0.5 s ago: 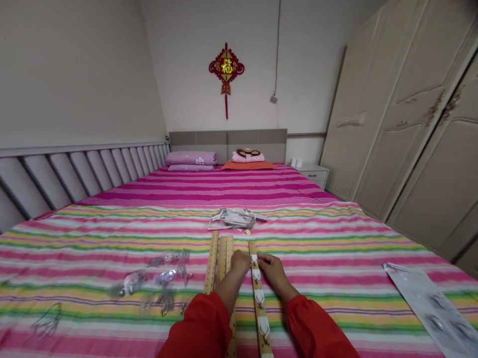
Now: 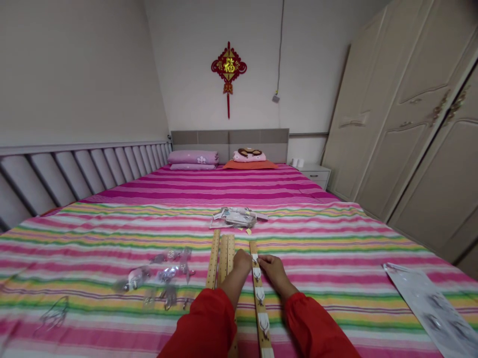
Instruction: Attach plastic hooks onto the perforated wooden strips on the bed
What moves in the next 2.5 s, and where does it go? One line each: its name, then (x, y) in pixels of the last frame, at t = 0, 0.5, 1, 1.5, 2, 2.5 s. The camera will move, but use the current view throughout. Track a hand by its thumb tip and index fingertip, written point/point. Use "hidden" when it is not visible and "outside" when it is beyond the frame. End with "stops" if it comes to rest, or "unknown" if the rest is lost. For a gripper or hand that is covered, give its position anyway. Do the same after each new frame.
perforated wooden strip with white hooks: (259, 292) (259, 292) (264, 322) (263, 313) stops
white plastic hook: (255, 259) (256, 276) stops
clear adhesive hook: hidden hidden hidden (168, 298) (177, 291) (209, 306)
right hand: (255, 257)/(256, 260) (263, 273)/(259, 274) (267, 304)/(265, 297) (273, 307)/(271, 303) (275, 308)/(272, 304) (262, 319)/(262, 311)

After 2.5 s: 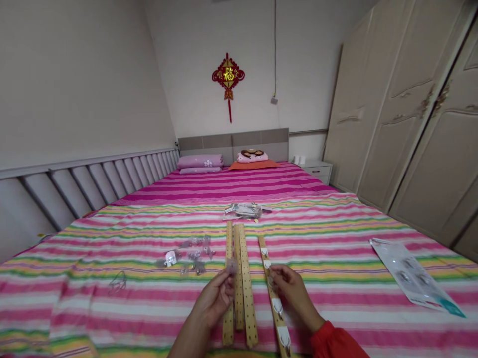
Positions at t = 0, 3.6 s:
clear adhesive hook: (232, 266) (263, 242)
left hand: (231, 271)/(227, 270) (261, 243)/(264, 240)
right hand: (269, 272)/(269, 270) (264, 242)/(263, 240)

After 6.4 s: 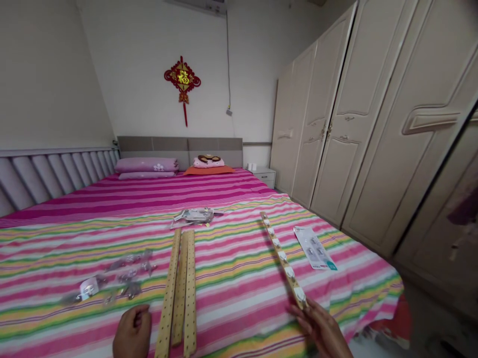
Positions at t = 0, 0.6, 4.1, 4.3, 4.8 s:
perforated wooden strip: (190, 286) (190, 286) (190, 286) (190, 286) (198, 293)
clear adhesive hook: (267, 222) (275, 226) stops
clear adhesive hook: hidden hidden (126, 299) (126, 298) (160, 319)
left hand: (146, 311)/(147, 309) (145, 314)/(148, 310) (130, 302)/(133, 304) (130, 304)/(131, 308) (163, 318)/(161, 330)
right hand: (304, 304)/(302, 297) (311, 298)/(311, 293) unknown

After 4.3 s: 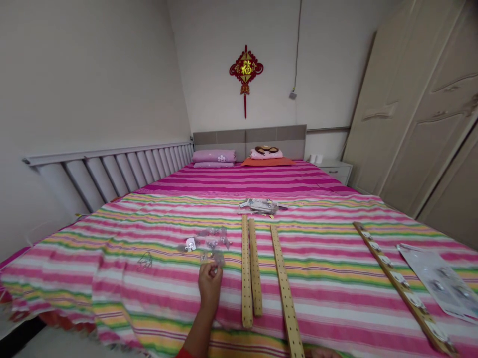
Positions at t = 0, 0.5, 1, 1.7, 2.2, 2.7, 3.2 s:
clear adhesive hook: (217, 259) (248, 286) (279, 308) (305, 321) (297, 339) (295, 336) (295, 340)
left hand: (220, 265)/(220, 267) (253, 287)/(249, 295) (279, 310)/(276, 310) (292, 327)/(288, 339) (297, 328)/(289, 334) (293, 327)/(286, 333) (291, 327)/(284, 333)

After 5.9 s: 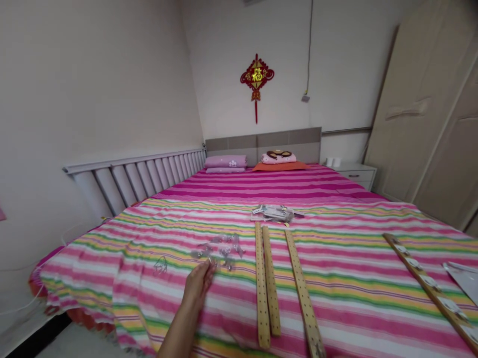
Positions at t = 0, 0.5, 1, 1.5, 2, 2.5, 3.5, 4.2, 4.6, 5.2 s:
clear adhesive hook: (211, 263) (277, 307) (319, 340) (332, 338) (320, 312) (312, 302) (309, 307) stops
clear adhesive hook: hidden hidden hidden hidden hidden hidden hidden hidden (238, 246) (247, 261)
left hand: (210, 261)/(211, 262) (277, 310)/(276, 315) (317, 345)/(310, 357) (335, 356)/outside (311, 302)/(308, 303) (303, 295)/(301, 295) (297, 298)/(296, 295) (261, 260)/(261, 263) (246, 249)/(242, 252) (247, 265)/(243, 265)

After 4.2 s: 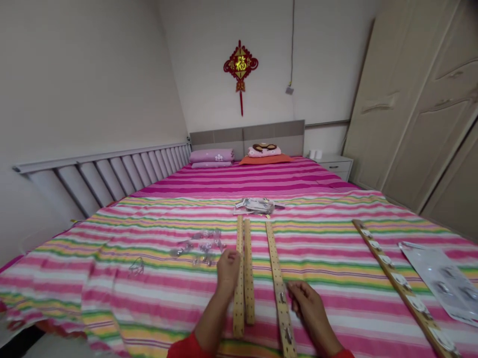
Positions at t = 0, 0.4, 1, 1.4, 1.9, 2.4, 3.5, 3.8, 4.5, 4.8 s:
clear adhesive hook: hidden (218, 242) (226, 256) (225, 259) (225, 259) (226, 260) (225, 259) (237, 271) (280, 260) (279, 259)
left hand: (239, 254)/(239, 257) (226, 244)/(222, 248) (225, 260)/(222, 261) (225, 267)/(220, 263) (223, 267)/(221, 263) (224, 267)/(222, 264) (223, 268)/(219, 264) (235, 281)/(233, 278) (277, 259)/(271, 260) (279, 261)/(273, 265)
right hand: (288, 280)/(290, 291) (289, 281)/(292, 293) (289, 280)/(292, 292) (291, 282)/(294, 295) (241, 251)/(243, 256) (228, 250)/(226, 250) (240, 257)/(238, 255) (256, 280)/(260, 286) (285, 259)/(286, 260) (285, 261)/(285, 263)

